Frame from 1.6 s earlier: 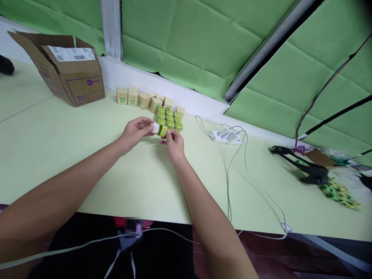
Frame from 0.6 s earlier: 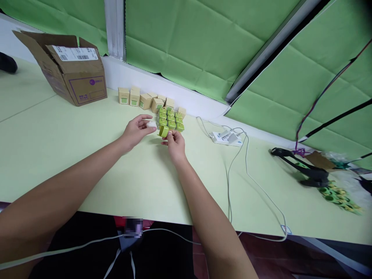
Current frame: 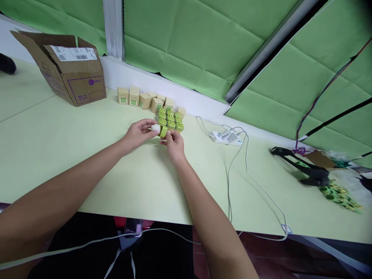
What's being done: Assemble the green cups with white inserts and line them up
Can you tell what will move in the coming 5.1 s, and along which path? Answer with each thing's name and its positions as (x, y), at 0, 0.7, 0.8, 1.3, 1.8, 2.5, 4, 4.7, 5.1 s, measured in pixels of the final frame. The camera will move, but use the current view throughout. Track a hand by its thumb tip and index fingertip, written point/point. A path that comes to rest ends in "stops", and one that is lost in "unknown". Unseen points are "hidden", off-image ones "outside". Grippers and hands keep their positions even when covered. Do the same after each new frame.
green cup lid: (163, 132) (163, 133) (163, 133) (162, 133) (162, 133) (162, 133) (168, 131) (165, 133) (156, 137)
white insert: (156, 129) (157, 130) (157, 130) (156, 130) (157, 132) (158, 131) (163, 131) (159, 133) hidden
clear plastic cup: hidden hidden hidden hidden hidden hidden (130, 126) (145, 135) (151, 141)
left hand: (160, 133)/(158, 124) (161, 134)/(158, 123) (161, 134)/(159, 123) (162, 135)/(159, 124) (159, 128)/(159, 124) (160, 129)/(157, 126) (154, 121)/(159, 127) (149, 141)/(149, 123) (156, 147)/(160, 136)

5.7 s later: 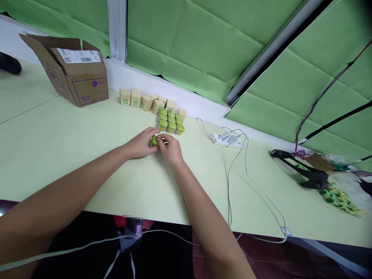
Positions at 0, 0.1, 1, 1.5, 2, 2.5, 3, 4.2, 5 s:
green cup lid: (155, 140) (155, 139) (155, 141) (154, 141) (144, 119) (138, 106) stops
clear plastic cup: (152, 143) (153, 143) (155, 146) (153, 146) (144, 123) (138, 110) stops
green cup lid: (163, 123) (163, 123) (163, 123) (163, 123) (163, 123) (163, 123) (163, 123) (166, 134) hidden
clear plastic cup: (163, 128) (163, 128) (163, 128) (163, 128) (163, 128) (163, 128) (163, 128) (144, 131) (140, 128)
left hand: (157, 147)/(163, 134) (155, 143)/(161, 131) (156, 141)/(158, 138) (151, 133)/(151, 135) (137, 118)/(135, 124) (145, 125)/(140, 131) (146, 126)/(140, 132) (150, 136)/(147, 125) (158, 138)/(162, 130)
right hand: (158, 138)/(155, 138) (158, 138)/(155, 138) (158, 139)/(156, 140) (158, 139)/(156, 139) (148, 116)/(146, 117) (141, 103)/(139, 105) (163, 115)/(160, 114) (171, 130)/(168, 134) (161, 131)/(160, 128)

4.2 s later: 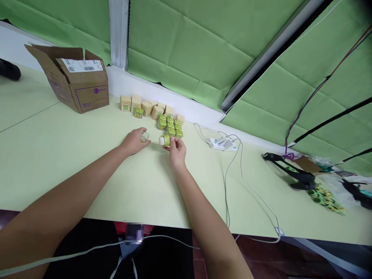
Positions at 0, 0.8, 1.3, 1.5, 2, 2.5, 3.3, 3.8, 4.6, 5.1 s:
white insert: (162, 140) (157, 141) (156, 143) (155, 144) (157, 142) (154, 142) hidden hidden hidden hidden
left hand: (150, 142)/(148, 131) (159, 144)/(163, 137) (158, 145)/(162, 141) (158, 145)/(161, 142) (159, 145)/(163, 140) (155, 146)/(157, 142) (161, 144)/(163, 143) (156, 143)/(157, 146) (157, 141)/(158, 145) (157, 143)/(155, 144)
right hand: (171, 136)/(169, 140) (162, 138)/(161, 134) (160, 139)/(158, 136) (158, 139)/(157, 136) (162, 139)/(162, 135) (168, 138)/(171, 137) (165, 137)/(162, 138) (159, 139)/(158, 138) stops

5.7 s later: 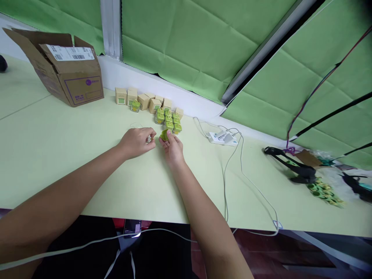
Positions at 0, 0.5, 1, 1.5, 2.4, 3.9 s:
green cup lid: (164, 136) (165, 136) (164, 136) (164, 136) (164, 135) (166, 145)
small yellow clip: (153, 139) (156, 142) (153, 147) stops
left hand: (151, 140)/(153, 138) (156, 143)/(156, 143) (152, 148)/(153, 149) (150, 152)/(150, 153) (152, 135)/(155, 135) (127, 113)/(116, 120)
right hand: (167, 129)/(167, 134) (167, 129)/(168, 134) (167, 129)/(167, 134) (167, 130)/(168, 134) (168, 128)/(167, 134) (188, 135)/(190, 138)

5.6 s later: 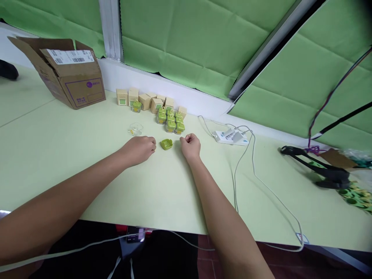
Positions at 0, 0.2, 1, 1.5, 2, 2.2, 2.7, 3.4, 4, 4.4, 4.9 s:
green cup lid: (166, 144) (166, 144) (166, 144) (166, 144) (166, 144) (163, 147) (158, 151) stops
right hand: (182, 139)/(186, 141) (184, 138)/(187, 140) (164, 138)/(163, 141) (173, 134)/(174, 133) (168, 143)/(166, 143) (168, 144)/(165, 143) (162, 150)/(158, 149) (161, 147)/(157, 148) (162, 144)/(160, 143) (162, 146)/(159, 146) (161, 146)/(158, 148)

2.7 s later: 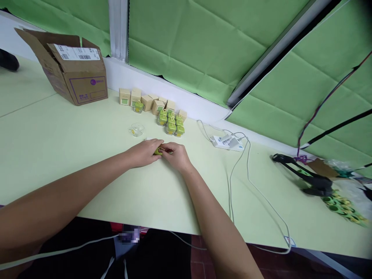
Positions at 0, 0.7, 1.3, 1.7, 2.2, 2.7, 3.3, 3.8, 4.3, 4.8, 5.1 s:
left hand: (160, 156)/(163, 148) (159, 154)/(163, 150) (160, 151)/(165, 145) (158, 149)/(166, 144) (157, 149)/(166, 146) (156, 148)/(166, 142) (157, 149)/(166, 143) (159, 149)/(170, 142) stops
right hand: (161, 151)/(158, 150) (161, 148)/(157, 148) (162, 145)/(160, 144) (163, 146)/(160, 146) (162, 147)/(158, 148) (161, 145)/(156, 146) (160, 144)/(158, 145) (161, 143)/(164, 142) (161, 143)/(161, 144) stops

